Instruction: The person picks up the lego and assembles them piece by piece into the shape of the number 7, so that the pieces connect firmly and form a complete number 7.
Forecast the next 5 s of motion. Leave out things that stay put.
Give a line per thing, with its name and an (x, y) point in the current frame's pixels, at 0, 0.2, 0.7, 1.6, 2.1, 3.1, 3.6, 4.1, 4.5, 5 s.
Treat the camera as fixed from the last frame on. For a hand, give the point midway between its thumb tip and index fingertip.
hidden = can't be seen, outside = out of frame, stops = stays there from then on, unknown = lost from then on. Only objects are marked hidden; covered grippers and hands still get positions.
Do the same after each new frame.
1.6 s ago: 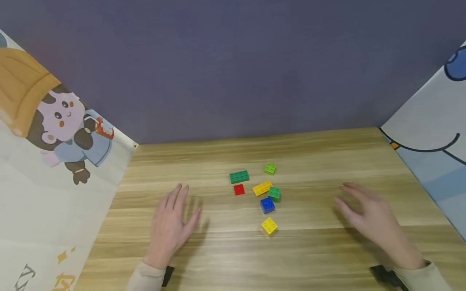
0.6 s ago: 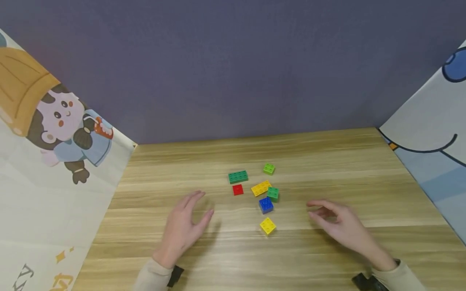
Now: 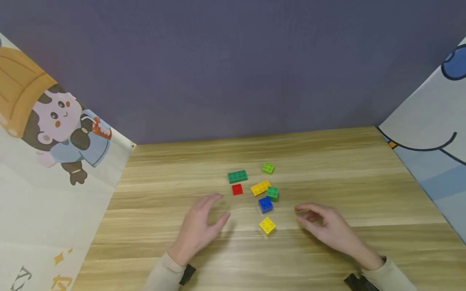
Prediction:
left hand: (227, 206) (231, 208) (235, 209) (247, 204) (254, 201) (263, 201) (268, 206) stops
right hand: (299, 217) (297, 218) (292, 220) (282, 224) (276, 225) (269, 229) stops

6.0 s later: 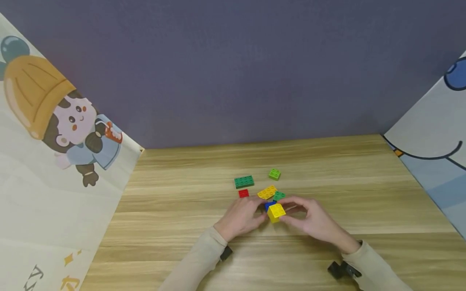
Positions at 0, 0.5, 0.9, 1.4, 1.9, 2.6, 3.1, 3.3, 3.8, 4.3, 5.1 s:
yellow square brick: (276, 213) (277, 205) (277, 202) (276, 204) (273, 204) stops
blue square brick: (269, 206) (268, 210) (269, 210) (268, 211) (270, 213) (272, 214) stops
right hand: (281, 212) (282, 204) (282, 202) (280, 204) (278, 205) (276, 205) stops

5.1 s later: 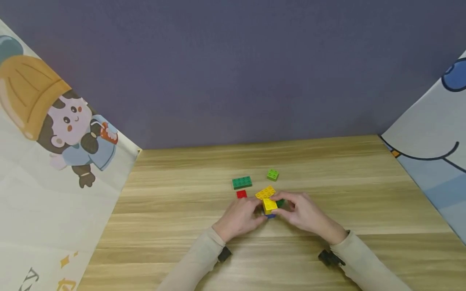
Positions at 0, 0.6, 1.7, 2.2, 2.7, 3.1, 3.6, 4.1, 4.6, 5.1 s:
green square brick: (280, 203) (280, 203) (280, 203) (280, 203) (279, 201) (280, 201) (279, 201) (279, 200) (276, 196) (277, 194)
right hand: (273, 209) (273, 209) (282, 200) (282, 202) (281, 202) (282, 202) (283, 201) (285, 198) (285, 194) (287, 193)

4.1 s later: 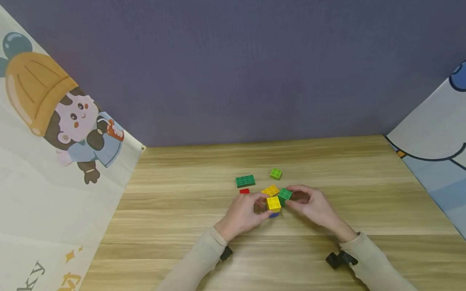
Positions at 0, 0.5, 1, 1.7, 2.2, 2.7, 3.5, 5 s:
green square brick: (285, 196) (284, 193) (285, 192) (284, 192) (281, 196) (279, 197) (277, 199) (275, 199)
right hand: (289, 198) (289, 193) (291, 192) (291, 192) (288, 195) (285, 197) (281, 200) (279, 199)

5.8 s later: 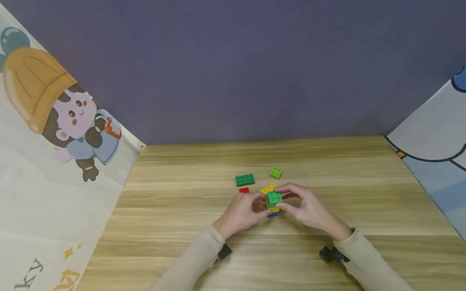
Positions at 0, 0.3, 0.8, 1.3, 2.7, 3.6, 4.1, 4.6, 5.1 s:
left hand: (272, 208) (272, 208) (272, 209) (272, 209) (267, 205) (270, 195) stops

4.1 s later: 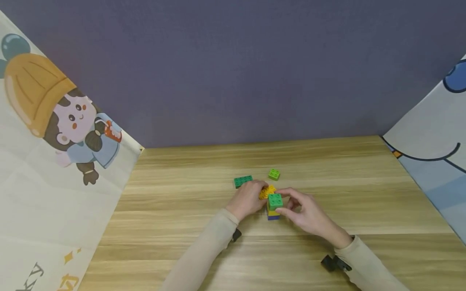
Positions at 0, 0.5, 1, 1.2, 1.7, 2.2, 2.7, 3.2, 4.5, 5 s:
left hand: (270, 194) (269, 194) (268, 194) (268, 193) (266, 192) (262, 191) (262, 191) (264, 194) (269, 200) (270, 203)

